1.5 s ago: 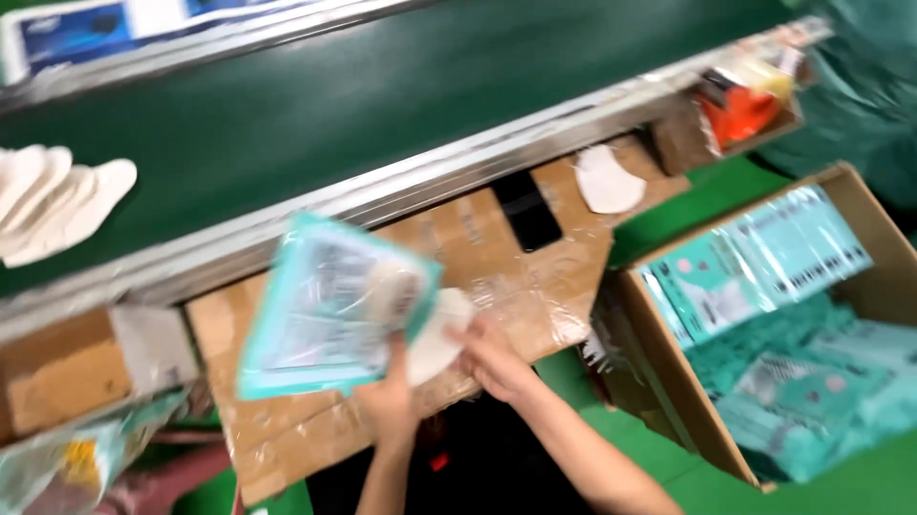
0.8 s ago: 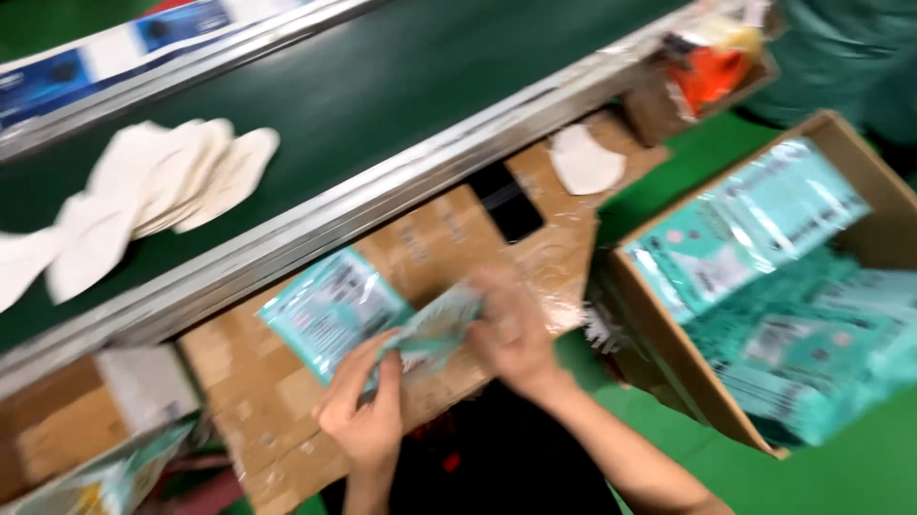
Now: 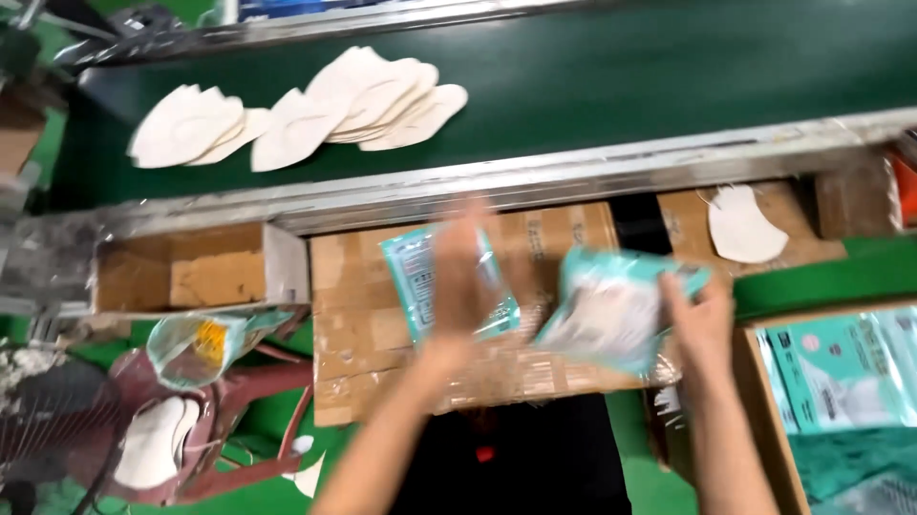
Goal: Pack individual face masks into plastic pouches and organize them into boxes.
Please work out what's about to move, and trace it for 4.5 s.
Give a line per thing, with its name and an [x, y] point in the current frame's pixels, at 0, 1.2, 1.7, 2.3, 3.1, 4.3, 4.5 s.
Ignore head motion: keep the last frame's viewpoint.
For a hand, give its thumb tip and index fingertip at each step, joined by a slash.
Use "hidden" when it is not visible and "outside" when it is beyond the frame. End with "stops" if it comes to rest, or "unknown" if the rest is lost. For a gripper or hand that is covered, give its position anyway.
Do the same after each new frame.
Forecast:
teal plastic mask pouch: [616, 308] [608, 275] stops
teal plastic mask pouch: [430, 282] [430, 282] [430, 282] [437, 278] [445, 281] [537, 369] [530, 378]
stack of white masks: [358, 104] [538, 343] [540, 338] [504, 334] [509, 332] hidden hidden
left hand: [512, 252]/[479, 212] [530, 385]/[497, 290] [527, 364]/[497, 316] [470, 324]/[474, 311] [483, 325]/[467, 308] [483, 332]/[482, 330] [484, 332]/[482, 338]
right hand: [658, 284]/[672, 273] [545, 367]/[574, 284] [554, 364]/[554, 326] [519, 311]/[518, 299] [529, 320]/[531, 296] [600, 317]/[599, 308] [590, 321]/[586, 315]

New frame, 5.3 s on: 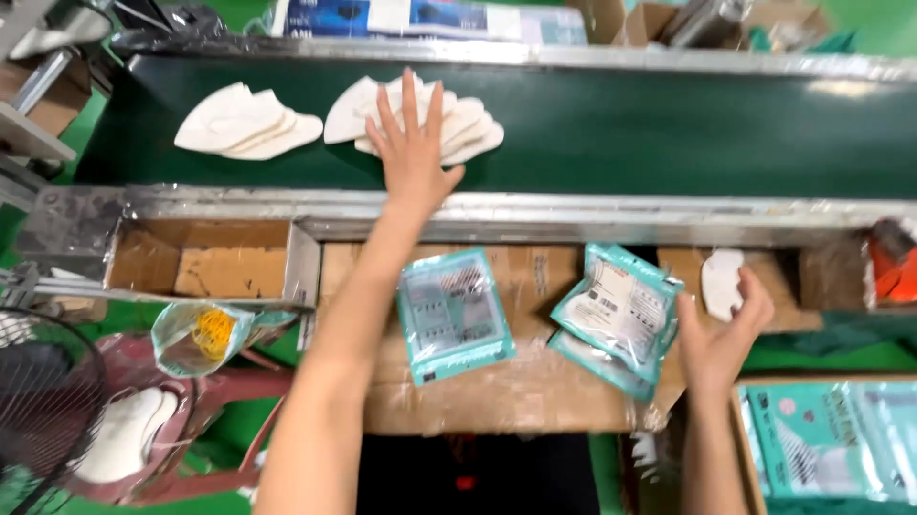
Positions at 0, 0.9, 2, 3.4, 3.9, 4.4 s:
teal plastic mask pouch: [453, 313] [453, 313] [456, 308] [527, 356] [564, 422] [609, 375]
stack of white masks: [414, 120] [535, 359] [503, 389] hidden hidden hidden
left hand: [464, 170]/[439, 98] [528, 400]/[499, 311] [470, 354]/[475, 340] [472, 332]/[477, 319] [515, 372]/[516, 369] [584, 311]/[582, 307]
right hand: [675, 298]/[712, 276] [526, 387]/[566, 312] [513, 369]/[523, 362] [594, 358]/[616, 335] [599, 383]/[605, 390] [620, 383]/[618, 367]

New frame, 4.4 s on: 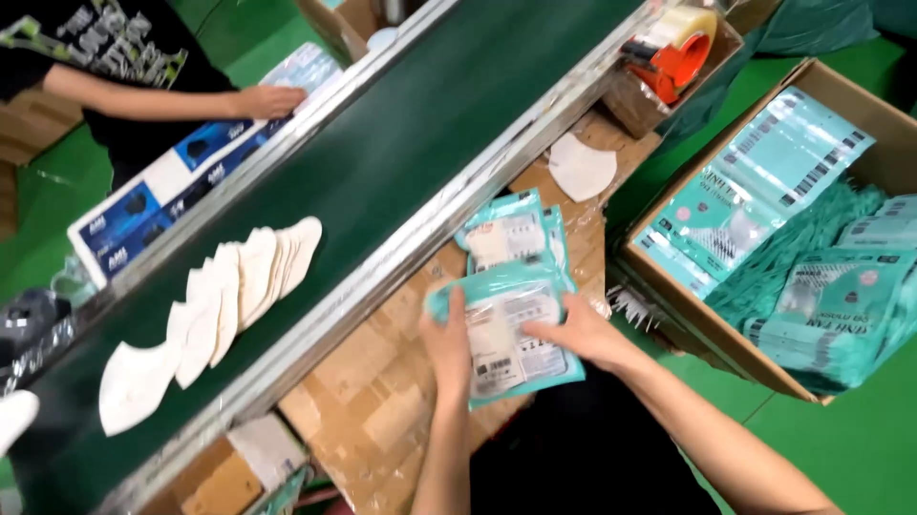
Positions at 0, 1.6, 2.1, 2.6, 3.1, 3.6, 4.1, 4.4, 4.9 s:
bundle of empty teal pouches: [828, 308] [828, 308] [818, 302] [807, 283] [535, 322] [485, 314] [482, 327] [465, 328] [432, 380]
left hand: [462, 297]/[463, 291] [552, 305]/[554, 276] [599, 329]/[608, 297] [723, 305]/[736, 284] [565, 332]/[532, 294] [456, 371]/[430, 348] [453, 371]/[419, 358] [481, 335]/[405, 335] [402, 419]/[408, 406]
right hand: [528, 324]/[524, 308] [748, 179]/[745, 168] [903, 259]/outside [845, 265]/[899, 248] [556, 310]/[556, 246] [467, 325]/[450, 283] [450, 302]/[440, 288] [437, 298]/[429, 276] [432, 311]/[409, 298]

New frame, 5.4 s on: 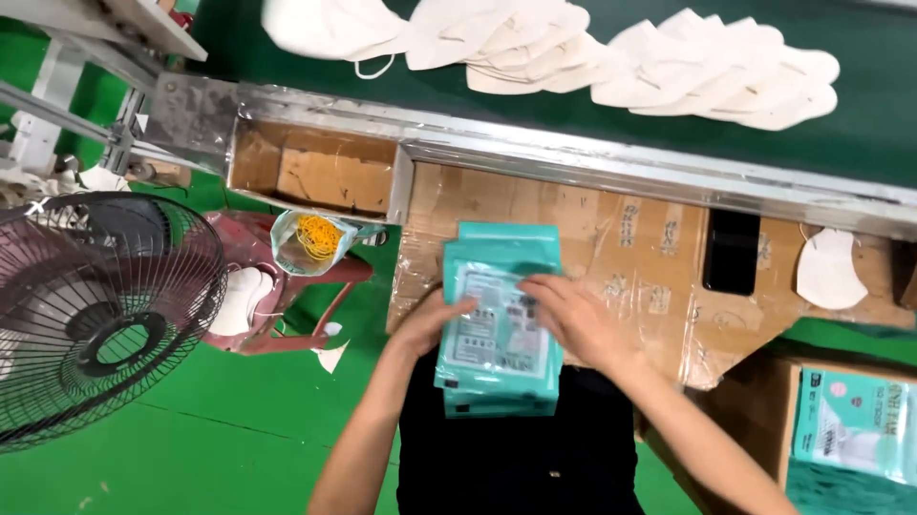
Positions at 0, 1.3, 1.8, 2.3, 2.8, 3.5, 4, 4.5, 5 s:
stack of white masks: [714, 72] [714, 72] [709, 89] [709, 311] [671, 346] [672, 316] [548, 289] [591, 301] [574, 329]
bundle of empty teal pouches: [499, 320] [502, 259] [519, 241] [494, 239] stops
teal plastic mask pouch: hidden hidden hidden hidden hidden hidden [498, 223] [560, 239] [525, 289]
left hand: [473, 300]/[483, 286] [483, 248]/[485, 228] [510, 250]/[474, 206] [673, 322]/[703, 288] [665, 368]/[664, 280] [646, 350]/[653, 291] [516, 271]/[522, 262] [584, 331]/[590, 322] [561, 339]/[548, 308]
right hand: [541, 317]/[519, 296] [804, 77]/[907, 41] [741, 106]/[790, 82] [783, 359]/[882, 321] [660, 349]/[729, 305] [670, 339]/[674, 319] [584, 276]/[581, 261] [609, 304]/[625, 290] [632, 369]/[651, 341]

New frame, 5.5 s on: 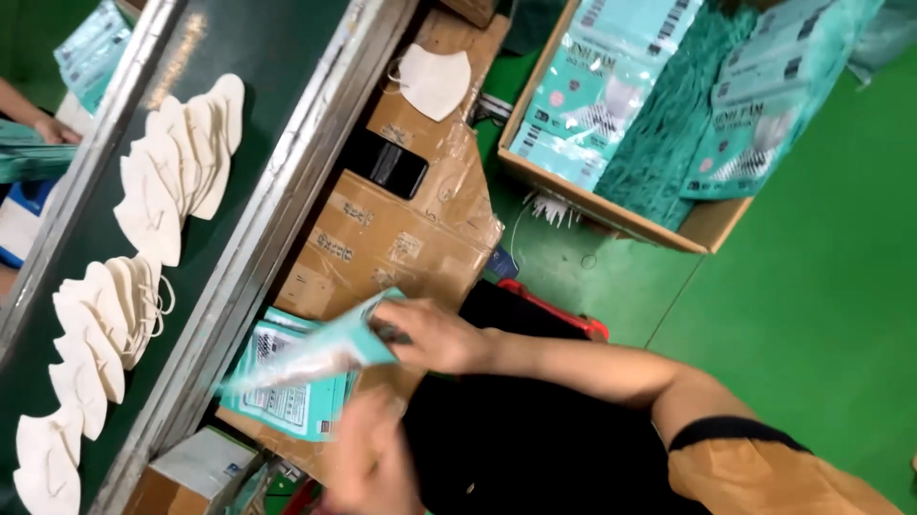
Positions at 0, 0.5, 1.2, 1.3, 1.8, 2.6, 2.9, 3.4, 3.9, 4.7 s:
stack of white masks: [179, 160] [179, 160] [179, 160] [179, 160] [209, 160] [399, 266] [400, 267] [404, 253] [375, 396] [360, 438]
teal plastic mask pouch: [315, 352] [404, 356] [419, 322] [401, 277] [313, 21] [313, 21] [313, 21] [313, 21] hidden hidden
teal plastic mask pouch: hidden hidden hidden hidden hidden hidden hidden [266, 401] [283, 385] [250, 411]
left hand: [388, 409]/[366, 395] [326, 414]/[318, 398] [384, 323]/[377, 323] [353, 296]/[341, 286] [202, 158]/[181, 126] [396, 295]/[314, 264] [398, 294]/[325, 275] [343, 391]/[324, 385] [343, 415]/[323, 407] [294, 469]/[282, 452]
right hand: [378, 353]/[364, 333] [420, 303]/[417, 291] [416, 288]/[415, 280] [396, 254]/[398, 244] [299, 175]/[280, 159] [384, 283]/[350, 215] [395, 306]/[359, 232] [391, 258]/[389, 250] [353, 376]/[351, 359] [346, 399]/[336, 364]

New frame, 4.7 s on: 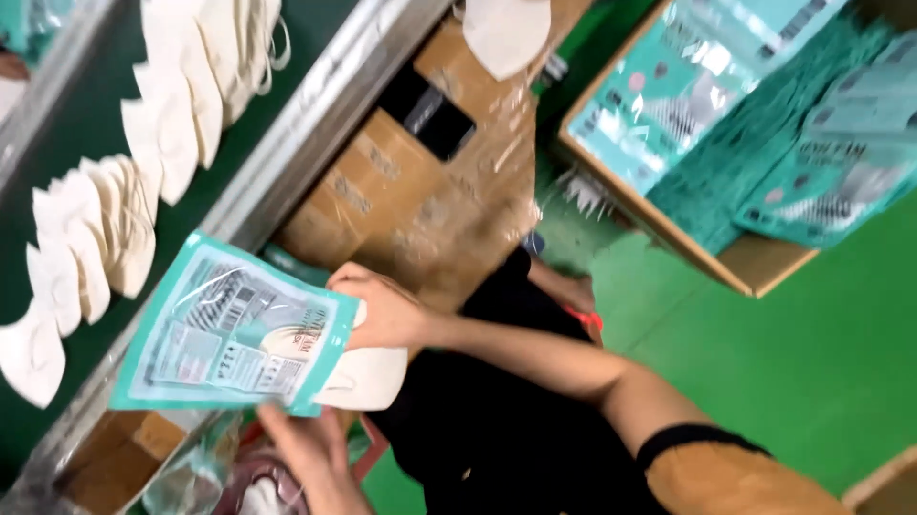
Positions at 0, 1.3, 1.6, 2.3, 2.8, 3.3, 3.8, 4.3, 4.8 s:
teal plastic mask pouch: [236, 329] [399, 277] [393, 264] [403, 279] outside outside stops
stack of white masks: [89, 243] [89, 243] [89, 243] [89, 243] [89, 243] [89, 243] [89, 243] [89, 243] [171, 99]
left hand: [274, 394]/[264, 373] [331, 301]/[321, 288] [312, 301]/[308, 291] [313, 294]/[311, 289] [274, 347]/[230, 358] [266, 331]/[231, 338] [259, 336]/[236, 330] [264, 330]/[233, 334] [210, 70]/[173, 36]
right hand: [336, 339]/[331, 301] [415, 246]/[406, 207] [423, 226]/[415, 212] [380, 249]/[377, 237] [265, 140]/[240, 111] [316, 296]/[295, 252] [313, 276]/[302, 239] [295, 277]/[282, 241] [364, 234]/[356, 219]

